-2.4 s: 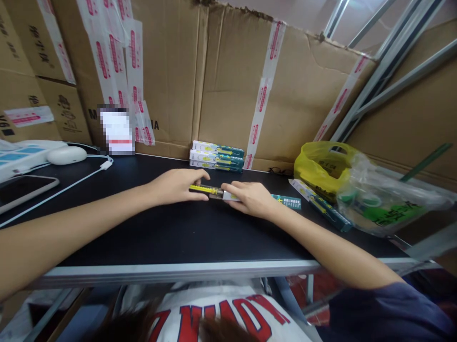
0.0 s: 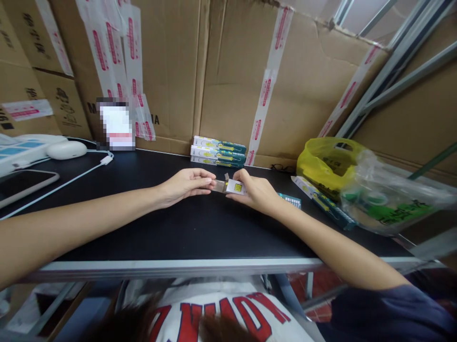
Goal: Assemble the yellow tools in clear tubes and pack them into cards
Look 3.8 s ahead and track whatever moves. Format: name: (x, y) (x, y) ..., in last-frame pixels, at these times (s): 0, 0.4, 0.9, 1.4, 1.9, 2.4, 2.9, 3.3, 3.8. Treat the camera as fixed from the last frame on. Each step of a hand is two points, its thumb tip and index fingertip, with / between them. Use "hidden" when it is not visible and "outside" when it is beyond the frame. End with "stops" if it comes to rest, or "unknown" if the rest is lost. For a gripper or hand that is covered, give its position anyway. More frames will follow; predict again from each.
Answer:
white and teal card box: (261, 194) (261, 194) (258, 197) (256, 197) (250, 193) (250, 194) (249, 193) (246, 186) (245, 187)
left hand: (213, 180)/(213, 179) (214, 185)/(212, 185) (213, 190)/(216, 192) (215, 192)/(215, 197) (211, 186)/(211, 187) (206, 192)/(213, 175) (208, 191)/(207, 188) (210, 175)/(206, 178) (212, 179)/(206, 178)
right hand: (227, 196)/(233, 181) (227, 197)/(231, 183) (224, 203)/(226, 187) (220, 205)/(224, 186) (226, 199)/(227, 184) (226, 200)/(226, 186) (225, 200)/(223, 185) (225, 190)/(222, 175) (224, 191)/(222, 176)

